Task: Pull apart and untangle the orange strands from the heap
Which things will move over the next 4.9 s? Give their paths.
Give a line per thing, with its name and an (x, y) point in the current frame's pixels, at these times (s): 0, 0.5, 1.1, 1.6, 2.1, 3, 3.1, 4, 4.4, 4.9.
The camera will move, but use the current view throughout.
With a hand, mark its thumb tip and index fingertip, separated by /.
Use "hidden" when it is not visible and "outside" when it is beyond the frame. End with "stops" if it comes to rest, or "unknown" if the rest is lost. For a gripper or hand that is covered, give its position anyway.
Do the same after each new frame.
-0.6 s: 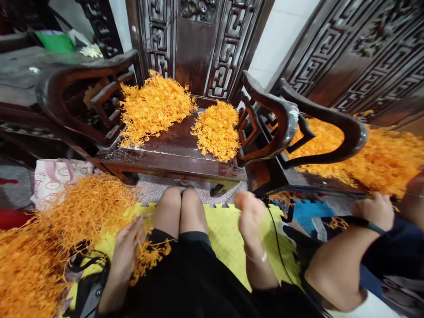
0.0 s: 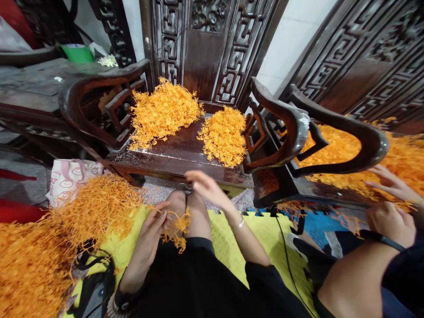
branching orange sprig: (174, 225) (164, 248) (150, 269) (144, 279) (151, 248) (161, 206) (163, 210) (154, 248) (165, 227) (169, 220)
left hand: (166, 212)/(167, 204) (158, 217)/(162, 212) (139, 229)/(146, 221) (120, 233)/(128, 221) unknown
right hand: (193, 184)/(187, 175) (166, 246)/(171, 256) (166, 297)/(169, 297) (167, 284)/(175, 305) (190, 205)/(189, 216) (166, 198)/(163, 185) (168, 192)/(166, 195) unknown

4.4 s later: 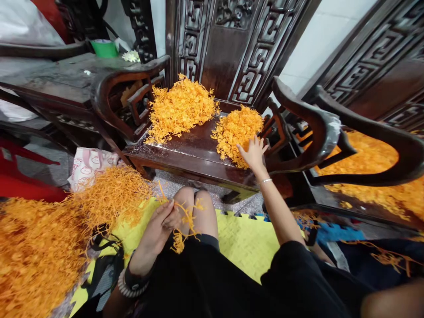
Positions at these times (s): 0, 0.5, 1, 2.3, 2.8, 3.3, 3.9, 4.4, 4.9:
branching orange sprig: (180, 221) (183, 214) (166, 235) (178, 228) (169, 233) (149, 235) (173, 215) (180, 227) (170, 220)
left hand: (175, 203)/(171, 212) (179, 207)/(179, 214) (160, 210)/(162, 216) (179, 212)/(178, 215) unknown
right hand: (238, 141)/(246, 141) (194, 190)/(192, 206) (254, 185)/(244, 183) (206, 207)/(202, 202) (207, 194)/(210, 220) (237, 145)/(240, 163) (201, 201)/(193, 186) (176, 240)/(181, 254) (168, 218)/(165, 222)

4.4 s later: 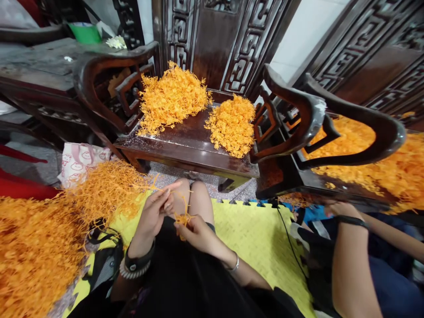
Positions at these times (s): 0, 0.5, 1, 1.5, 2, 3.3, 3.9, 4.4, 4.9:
branching orange sprig: (178, 212) (168, 206) (152, 225) (165, 214) (160, 209) (145, 233) (153, 223) (132, 232) (121, 204)
left hand: (171, 191)/(178, 185) (166, 188)/(172, 194) (136, 193)/(145, 221) (164, 196)/(173, 218) (145, 183)/(159, 197) unknown
right hand: (175, 224)/(180, 237) (166, 205)/(163, 209) (165, 231)/(165, 243) (176, 213)/(164, 222) (162, 227)/(165, 231) (184, 258)/(168, 225) (164, 232)/(160, 230) (162, 245)/(168, 261) (232, 170)/(227, 167)

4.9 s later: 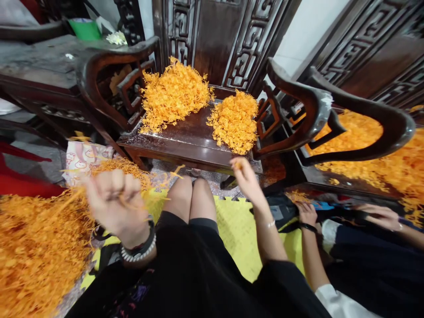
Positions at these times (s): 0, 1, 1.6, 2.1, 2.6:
branching orange sprig: (127, 200) (166, 194) (73, 185) hidden hidden
left hand: (89, 171)/(114, 197) (167, 183)/(168, 193) (117, 177)/(104, 182) (118, 169)/(110, 177) (175, 110)/(173, 100)
right hand: (235, 166)/(230, 164) (183, 200)/(179, 197) (179, 220)/(174, 215) (189, 212)/(186, 205) (190, 207)/(187, 202)

